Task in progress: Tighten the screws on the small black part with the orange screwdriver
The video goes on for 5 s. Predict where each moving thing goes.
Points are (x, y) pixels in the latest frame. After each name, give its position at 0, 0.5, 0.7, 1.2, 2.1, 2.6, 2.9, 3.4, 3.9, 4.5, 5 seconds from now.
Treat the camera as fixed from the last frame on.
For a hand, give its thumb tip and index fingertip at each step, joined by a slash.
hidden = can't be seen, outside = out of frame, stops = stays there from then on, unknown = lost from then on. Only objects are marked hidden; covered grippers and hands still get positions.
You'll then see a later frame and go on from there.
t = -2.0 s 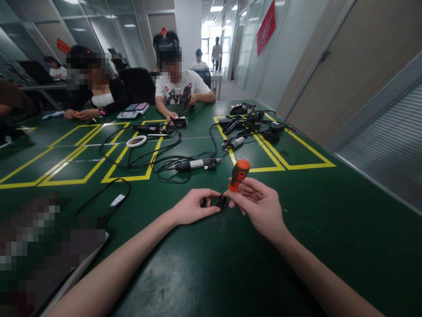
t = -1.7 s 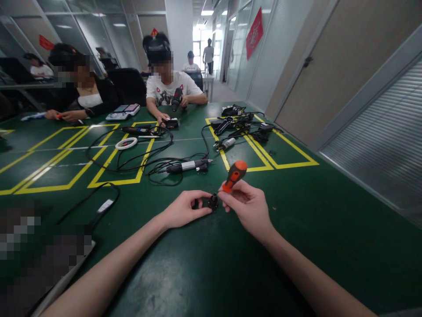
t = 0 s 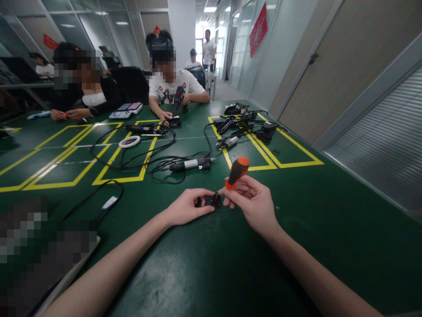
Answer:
right hand: (219, 191)/(224, 184) (220, 192)/(225, 191) (222, 189)/(224, 185) (220, 192)/(227, 188) (220, 193)/(226, 195) (220, 192)/(227, 193) (221, 191)/(225, 181) (221, 190)/(225, 190) (221, 192)/(225, 193) (223, 188)/(226, 187) (222, 189)/(224, 189)

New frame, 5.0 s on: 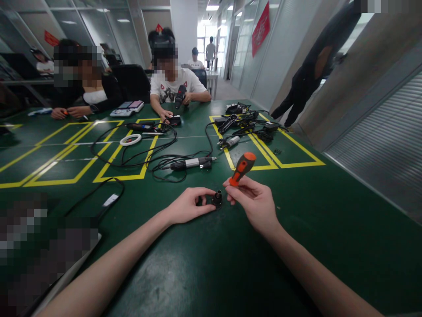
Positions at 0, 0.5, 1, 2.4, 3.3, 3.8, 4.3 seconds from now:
orange and black screwdriver: (239, 173) (233, 178) (238, 176) (237, 172) (244, 178) (242, 179) (234, 173)

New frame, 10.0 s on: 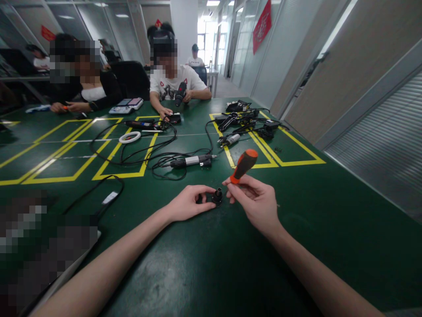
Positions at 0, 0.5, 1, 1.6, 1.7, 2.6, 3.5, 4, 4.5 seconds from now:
right hand: (224, 187)/(225, 187) (222, 187)/(226, 186) (222, 190)/(227, 186) (223, 187)/(228, 184) (222, 188)/(229, 188) (222, 189)/(227, 182) (226, 186)/(234, 170) (231, 183)/(233, 177) (232, 183)/(230, 176)

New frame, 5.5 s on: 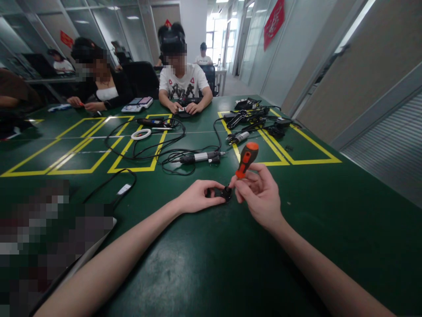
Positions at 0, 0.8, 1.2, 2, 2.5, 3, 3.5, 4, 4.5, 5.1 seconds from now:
right hand: (234, 179)/(240, 172) (237, 174)/(235, 164) (237, 175)/(241, 163) (238, 175)/(241, 162) (241, 173)/(241, 159) (239, 172)/(242, 162) (239, 173)/(245, 162) (231, 179)/(240, 164) (233, 179)/(238, 165) (233, 182)/(245, 166)

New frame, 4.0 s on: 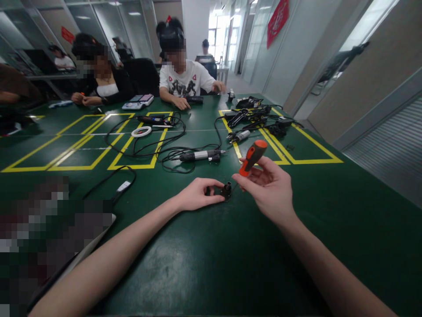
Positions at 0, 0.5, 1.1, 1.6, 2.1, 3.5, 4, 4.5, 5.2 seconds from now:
right hand: (231, 177)/(240, 162) (232, 177)/(238, 163) (232, 180)/(245, 165) (233, 178)/(236, 177) (231, 180)/(236, 179) (231, 179)/(235, 180) (231, 180)/(237, 182) (229, 183)/(236, 179) (232, 179)/(238, 177)

